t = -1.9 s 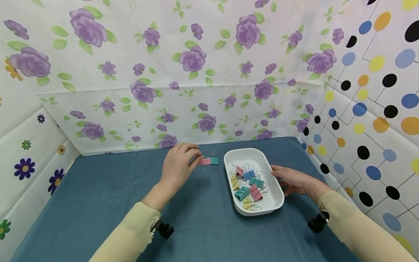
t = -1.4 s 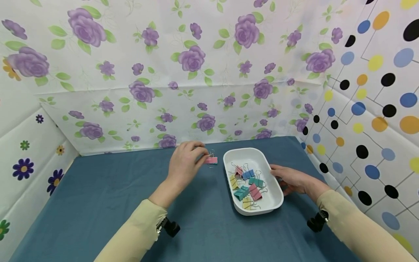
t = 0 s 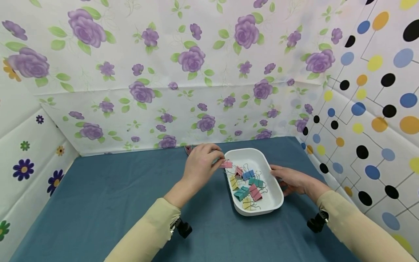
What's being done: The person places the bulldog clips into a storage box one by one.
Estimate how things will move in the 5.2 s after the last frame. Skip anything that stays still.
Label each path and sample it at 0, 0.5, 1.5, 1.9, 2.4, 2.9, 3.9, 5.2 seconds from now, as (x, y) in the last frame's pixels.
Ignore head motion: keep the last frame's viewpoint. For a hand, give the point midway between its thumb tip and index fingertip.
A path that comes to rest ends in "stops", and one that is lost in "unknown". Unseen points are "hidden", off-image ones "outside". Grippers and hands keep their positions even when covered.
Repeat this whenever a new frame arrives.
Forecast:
pink bulldog clip: (227, 164) (233, 163) (247, 167) (251, 168) (252, 172) (252, 180) stops
left hand: (222, 159) (228, 157) (241, 160) (245, 161) (247, 163) (246, 160) (225, 149) (210, 155)

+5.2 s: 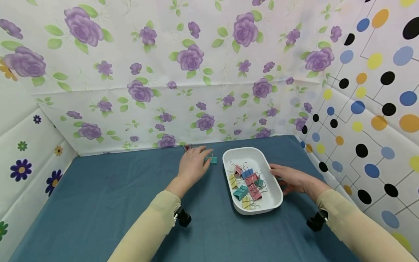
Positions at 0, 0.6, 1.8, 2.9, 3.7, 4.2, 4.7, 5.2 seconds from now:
teal bulldog clip: (213, 160) (213, 160) (211, 162) (200, 175) stops
left hand: (210, 154) (212, 161) (211, 163) (201, 174) (196, 168) (191, 163) (192, 165) (193, 166)

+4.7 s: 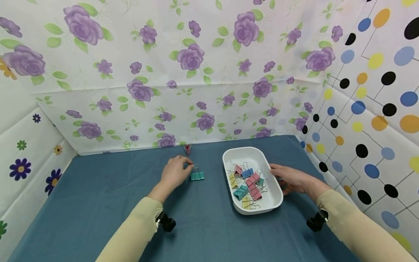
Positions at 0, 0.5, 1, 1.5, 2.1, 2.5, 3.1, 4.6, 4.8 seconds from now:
teal bulldog clip: (197, 176) (197, 176) (198, 176) (198, 175) (197, 172) (195, 171) (196, 169) (205, 164) (208, 164)
left hand: (191, 165) (193, 166) (194, 167) (195, 166) (193, 164) (191, 163) (191, 163) (200, 159) (203, 159)

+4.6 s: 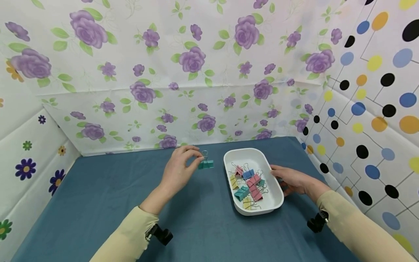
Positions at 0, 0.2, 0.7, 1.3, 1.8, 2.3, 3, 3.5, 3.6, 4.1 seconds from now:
teal bulldog clip: (206, 164) (210, 165) (218, 165) (229, 166) (236, 168) (242, 167) (250, 172) (254, 175) stops
left hand: (201, 159) (204, 159) (212, 159) (223, 160) (230, 161) (236, 161) (245, 164) (248, 168) stops

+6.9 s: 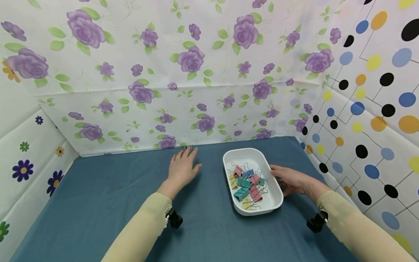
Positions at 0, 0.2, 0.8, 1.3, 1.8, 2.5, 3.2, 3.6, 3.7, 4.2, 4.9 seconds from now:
pink bulldog clip: (188, 148) (188, 148) (188, 148) (189, 148) (187, 152) (185, 158) (185, 159) (183, 163) hidden hidden hidden

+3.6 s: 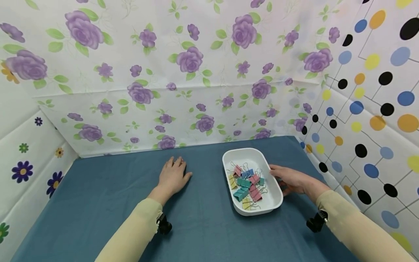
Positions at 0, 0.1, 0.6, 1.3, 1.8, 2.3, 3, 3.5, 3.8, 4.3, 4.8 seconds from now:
pink bulldog clip: (183, 163) hidden hidden hidden (185, 178) (185, 178) (184, 178) (185, 179) (185, 179) (186, 177) (188, 172)
left hand: (187, 167) (187, 169) (187, 177) (190, 182) (183, 172) (173, 173) (176, 174) (175, 175) (176, 175) (177, 173) (179, 168)

